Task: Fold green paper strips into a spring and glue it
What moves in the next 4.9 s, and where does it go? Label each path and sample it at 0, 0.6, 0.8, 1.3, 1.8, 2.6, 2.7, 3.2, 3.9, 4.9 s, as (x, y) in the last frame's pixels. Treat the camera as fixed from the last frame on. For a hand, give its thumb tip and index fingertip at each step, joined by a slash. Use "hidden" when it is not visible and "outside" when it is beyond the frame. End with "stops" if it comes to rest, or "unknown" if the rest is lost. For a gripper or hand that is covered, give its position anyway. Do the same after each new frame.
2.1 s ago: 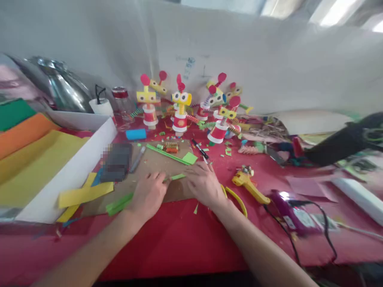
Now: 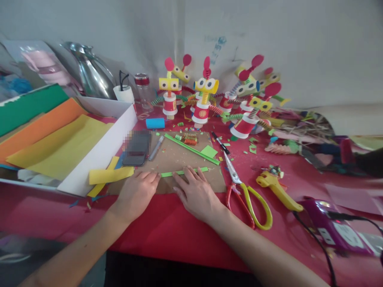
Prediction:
yellow hot glue gun: (275, 184) (275, 184) (275, 184) (275, 184) (275, 184) (277, 182) (277, 183) (274, 178) (218, 173) (225, 171)
left hand: (154, 182)/(162, 177) (125, 190)/(141, 180) (119, 194)/(133, 181) (160, 193)/(161, 174) (180, 171)/(181, 166) (186, 170)/(187, 171) (185, 170)/(187, 171) (185, 169)/(187, 171) (185, 170)/(188, 172) (185, 170)/(185, 174)
right hand: (177, 187)/(173, 174) (177, 187)/(173, 174) (177, 187)/(173, 174) (176, 187)/(173, 175) (179, 188)/(177, 175) (272, 188)/(277, 177) (276, 189)/(278, 180) (264, 186)/(263, 185) (211, 179)/(220, 196) (218, 176)/(226, 189)

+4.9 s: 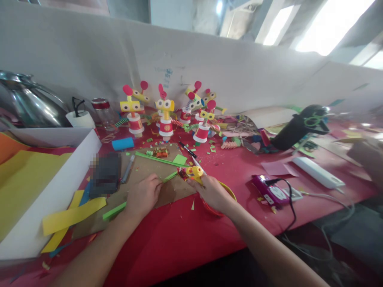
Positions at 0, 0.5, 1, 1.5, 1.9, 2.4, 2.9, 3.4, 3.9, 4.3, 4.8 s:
folded green paper strip: (144, 193) (144, 193) (139, 190) (147, 183) (144, 185) (133, 189) (144, 165) (144, 160) (149, 188) (154, 188) (154, 189)
yellow hot glue gun: (193, 174) (189, 176) (231, 169) stops
left hand: (161, 184)/(162, 187) (161, 185)/(161, 189) (155, 179)/(158, 181) (153, 172)/(158, 173) (157, 180)/(157, 186) (148, 182)/(153, 184) (141, 169)/(146, 163) (153, 170)/(151, 175) (151, 189)/(154, 187) (155, 191)/(154, 189) (154, 193)/(154, 190)
right hand: (189, 180)/(198, 189) (184, 182)/(193, 190) (234, 174)/(236, 172) (157, 167)/(158, 176) (164, 169)/(165, 174) (162, 181)/(159, 178) (167, 176)/(164, 182) (151, 189)/(152, 203) (169, 175)/(160, 171) (168, 183)/(160, 180) (235, 179)/(235, 173)

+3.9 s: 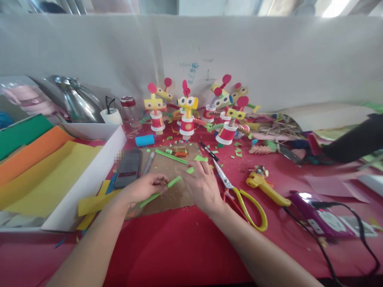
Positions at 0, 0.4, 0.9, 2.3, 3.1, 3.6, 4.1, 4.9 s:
yellow hot glue gun: (263, 184) (263, 184) (261, 181) (202, 187) (224, 179) (234, 178) (203, 191) (264, 179)
right hand: (187, 177)/(178, 172) (185, 184)/(178, 180) (266, 192)/(267, 184) (199, 193)/(209, 207) (220, 183)/(223, 197) (227, 179)/(237, 196) (199, 195)/(208, 212) (263, 182)/(268, 181)

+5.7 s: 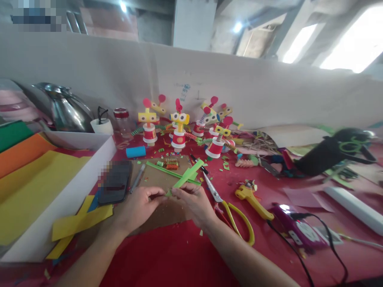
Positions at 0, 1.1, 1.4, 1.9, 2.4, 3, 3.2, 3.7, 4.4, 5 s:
folded green paper strip: (172, 191) (165, 185) (155, 183) (151, 185) (143, 189) (155, 180) (167, 193) (166, 192) (157, 204) (151, 186)
folded green paper strip: (173, 174) (173, 174) (173, 174) (173, 174) (173, 174) (173, 174) (173, 174) (173, 174) (173, 173) (169, 156)
left hand: (166, 197)/(169, 200) (154, 187)/(159, 183) (164, 186)/(165, 186) (152, 180)/(148, 181) (119, 168)/(116, 167) (155, 182)/(160, 184) (167, 193)/(169, 201) (170, 196)/(169, 193) (157, 205)/(158, 204) (140, 172)/(143, 167)
right hand: (174, 189)/(174, 193) (183, 188)/(178, 190) (174, 191)/(171, 199) (167, 205)/(168, 218) (167, 208)/(165, 218) (167, 203)/(168, 214) (176, 187)/(172, 195) (175, 188)/(173, 194) (194, 181)/(193, 185) (199, 175)/(195, 174)

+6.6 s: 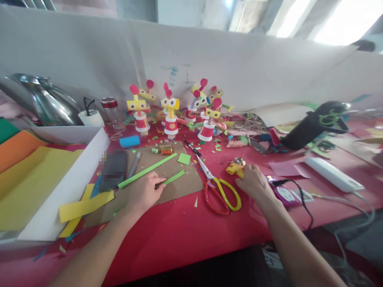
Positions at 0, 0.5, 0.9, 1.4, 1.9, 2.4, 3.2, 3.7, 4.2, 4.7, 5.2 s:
folded green paper strip: (154, 189) (153, 189) (153, 189) (154, 189) (153, 191) (153, 191) (153, 189) (160, 176) (162, 160) (164, 144) (144, 153)
yellow hot glue gun: (238, 170) (204, 176) (197, 175) (198, 172) (188, 178) (195, 172) (226, 165) (227, 169) stops
left hand: (164, 184)/(166, 181) (165, 184)/(166, 181) (164, 184)/(166, 182) (165, 184)/(166, 181) (155, 191)/(160, 185) (156, 191)/(160, 186) (160, 187)/(163, 190) (159, 174)/(162, 178) (148, 170)/(152, 173) (159, 154)/(158, 144) (154, 157)/(151, 162)
right hand: (240, 178)/(242, 170) (197, 183)/(203, 196) (191, 180)/(201, 195) (194, 177)/(199, 187) (184, 183)/(192, 195) (191, 178)/(198, 185) (222, 168)/(228, 166) (165, 164)/(166, 173) (198, 145)/(196, 148) (173, 163)/(173, 171) (167, 173)/(169, 182)

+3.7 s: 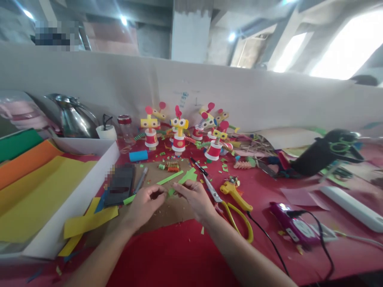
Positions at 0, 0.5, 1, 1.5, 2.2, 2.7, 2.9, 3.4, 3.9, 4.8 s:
folded green paper strip: (168, 195) (171, 178) (174, 163) (154, 170) (194, 181) (207, 175) (198, 179) (188, 175) (167, 186) (164, 197)
left hand: (166, 192)/(168, 197) (156, 187)/(159, 190) (169, 172)/(169, 162) (162, 174)/(159, 179) (180, 194)/(178, 197) (183, 182)/(178, 175) (172, 176)/(166, 175) (174, 179)/(179, 170) (167, 186)/(171, 186) (166, 198)/(170, 195)
right hand: (173, 183)/(174, 192) (207, 165)/(204, 167) (182, 183)/(180, 190) (174, 192)/(175, 202) (186, 180)/(188, 186) (195, 175)/(195, 173) (193, 177)/(193, 175) (200, 172)/(199, 171) (223, 178)/(223, 176) (235, 196)/(235, 191)

